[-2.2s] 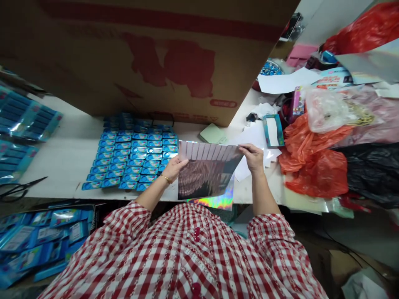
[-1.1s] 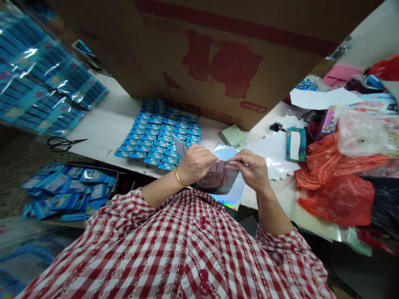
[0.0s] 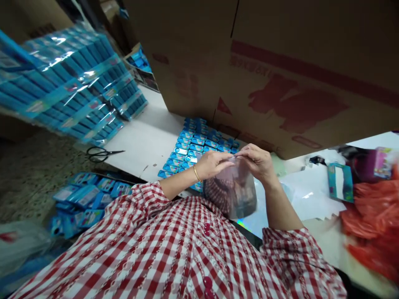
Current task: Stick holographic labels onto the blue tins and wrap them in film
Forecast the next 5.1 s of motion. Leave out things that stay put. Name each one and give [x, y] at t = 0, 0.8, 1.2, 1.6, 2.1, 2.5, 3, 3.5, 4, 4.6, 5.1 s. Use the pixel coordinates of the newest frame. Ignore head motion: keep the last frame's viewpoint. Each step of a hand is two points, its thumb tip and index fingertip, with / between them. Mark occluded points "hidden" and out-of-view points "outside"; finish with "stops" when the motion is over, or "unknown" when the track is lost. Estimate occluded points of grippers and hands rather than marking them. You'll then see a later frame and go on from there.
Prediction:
holographic label sheet: [231, 188] [219, 172] [214, 169] [213, 169] [213, 169] [213, 169] [213, 169] [213, 176] [213, 175] [216, 177] [218, 178]
holographic label strip: hidden [228, 145] [202, 158] [173, 168] [167, 174] [168, 176] [175, 176] hidden hidden hidden hidden
left hand: [233, 162]/[234, 162] [215, 138]/[215, 142] [192, 146]/[198, 152] [166, 163]/[167, 164] [159, 170]/[157, 167] [160, 172]/[159, 169] [172, 154]/[175, 153] [211, 142]/[209, 141] [210, 140]/[209, 142] [214, 142]/[215, 144] [216, 142]/[217, 144]
right hand: [238, 156]/[234, 156] [229, 148]/[227, 149] [205, 155]/[205, 157] [177, 165]/[179, 168] unknown

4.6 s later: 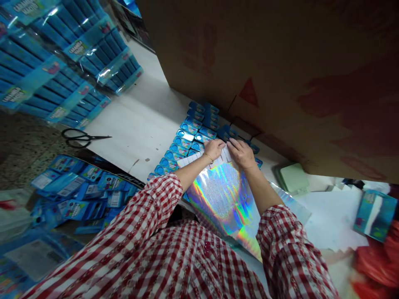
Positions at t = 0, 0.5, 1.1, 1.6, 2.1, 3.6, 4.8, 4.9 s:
holographic label sheet: [219, 189] [222, 192] [223, 186] [224, 196] [223, 191] [213, 181] [221, 187] [219, 187]
holographic label strip: hidden hidden hidden hidden [241, 155] [194, 106] hidden hidden
left hand: [224, 144]/[225, 146] [227, 144]/[228, 147] [229, 145]/[229, 147] [230, 147]/[231, 149] [227, 146]/[229, 145] [189, 102]/[189, 103] [200, 160]/[201, 148] [199, 160]/[200, 146]
right hand: [230, 148]/[225, 144] [235, 149]/[231, 144] [234, 151]/[226, 146] [237, 152]/[233, 150] [254, 154]/[252, 157] [199, 108]/[200, 110] [234, 158]/[235, 157] [234, 160]/[235, 159]

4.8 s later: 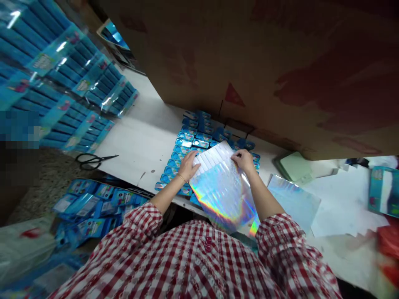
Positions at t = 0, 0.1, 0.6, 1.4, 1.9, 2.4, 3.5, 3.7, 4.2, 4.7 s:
holographic label sheet: [223, 186] [222, 186] [219, 181] [221, 186] [222, 190] [207, 202] [233, 185] [228, 183] [220, 179] [220, 179]
holographic label strip: hidden hidden hidden hidden hidden hidden hidden [210, 159] [189, 135] [185, 118]
left hand: [200, 164]/[199, 152] [199, 164]/[198, 151] [192, 174]/[182, 162] [184, 163]/[184, 151] [182, 179]/[187, 179] [170, 175]/[173, 174] [207, 155]/[207, 160] [202, 154]/[201, 158] [186, 133]/[185, 133] [181, 118]/[180, 113]
right hand: [232, 156]/[233, 156] [232, 159]/[233, 157] [238, 155]/[240, 154] [256, 165]/[267, 150] [220, 191]/[222, 173] [261, 196]/[258, 191] [211, 164]/[208, 163] [214, 157]/[213, 160] [195, 133]/[197, 136] [191, 119]/[192, 121]

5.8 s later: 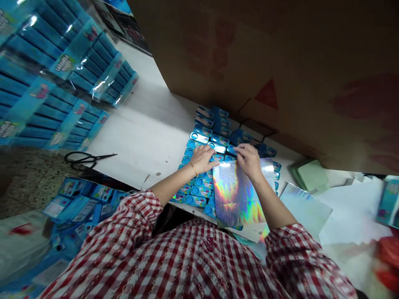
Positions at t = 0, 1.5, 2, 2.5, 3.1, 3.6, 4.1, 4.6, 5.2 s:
holographic label sheet: [244, 193] [244, 193] [244, 193] [244, 193] [244, 193] [244, 195] [245, 198] [247, 204] [243, 202]
holographic label strip: hidden [222, 128] [218, 111] [216, 110] [217, 112] hidden hidden hidden hidden
holographic label strip: hidden hidden hidden hidden hidden hidden hidden [231, 171] [201, 136]
left hand: [217, 159]/[215, 153] [218, 121]/[215, 122] unknown
right hand: [237, 150]/[230, 146] [229, 127]/[228, 128] [225, 110]/[222, 112] [224, 113]/[223, 114] [228, 120]/[223, 116] [224, 169]/[222, 162] [224, 171]/[221, 165] [238, 166]/[235, 168] [210, 136]/[209, 136]

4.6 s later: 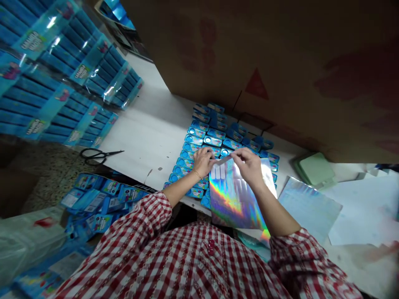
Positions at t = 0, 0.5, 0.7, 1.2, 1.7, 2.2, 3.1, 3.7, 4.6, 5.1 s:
holographic label strip: [224, 159] [197, 130] [194, 124] [197, 125] hidden hidden hidden hidden hidden hidden
holographic label strip: hidden hidden hidden hidden hidden hidden [233, 176] [199, 150] [195, 130] hidden
left hand: [217, 157]/[215, 158] [192, 129]/[191, 125] [188, 123]/[187, 118] [191, 126]/[191, 122] [205, 150]/[205, 145] [220, 162]/[215, 162] [220, 163]/[217, 161] [194, 148]/[191, 142] [189, 129]/[187, 123] [205, 150]/[206, 145]
right hand: [231, 154]/[228, 157] [206, 129]/[206, 129] [202, 123]/[200, 124] [204, 123]/[204, 123] [230, 150]/[225, 146] [229, 169]/[225, 165] [237, 173]/[235, 176] [206, 148]/[208, 150] [201, 132]/[201, 130] [242, 153]/[235, 147]

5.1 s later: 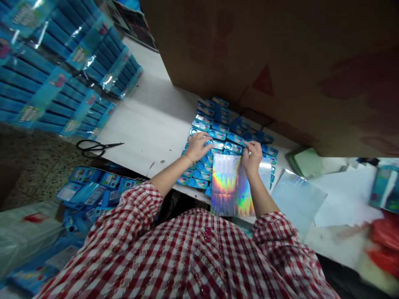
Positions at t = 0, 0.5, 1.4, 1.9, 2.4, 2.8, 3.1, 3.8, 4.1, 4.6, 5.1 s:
holographic label strip: hidden hidden [199, 142] [195, 132] [195, 135] hidden hidden hidden hidden hidden hidden
left hand: [211, 144]/[212, 139] [230, 159]/[228, 160] [195, 140]/[193, 134] [191, 129]/[190, 124] unknown
right hand: [246, 147]/[240, 141] [238, 165]/[234, 161] [208, 140]/[208, 143] [204, 132]/[202, 135] [204, 140]/[199, 133] [248, 147]/[242, 141] [234, 158]/[230, 153] [237, 164]/[233, 156] [236, 161]/[233, 155] [237, 164]/[232, 160] [234, 159]/[232, 157]

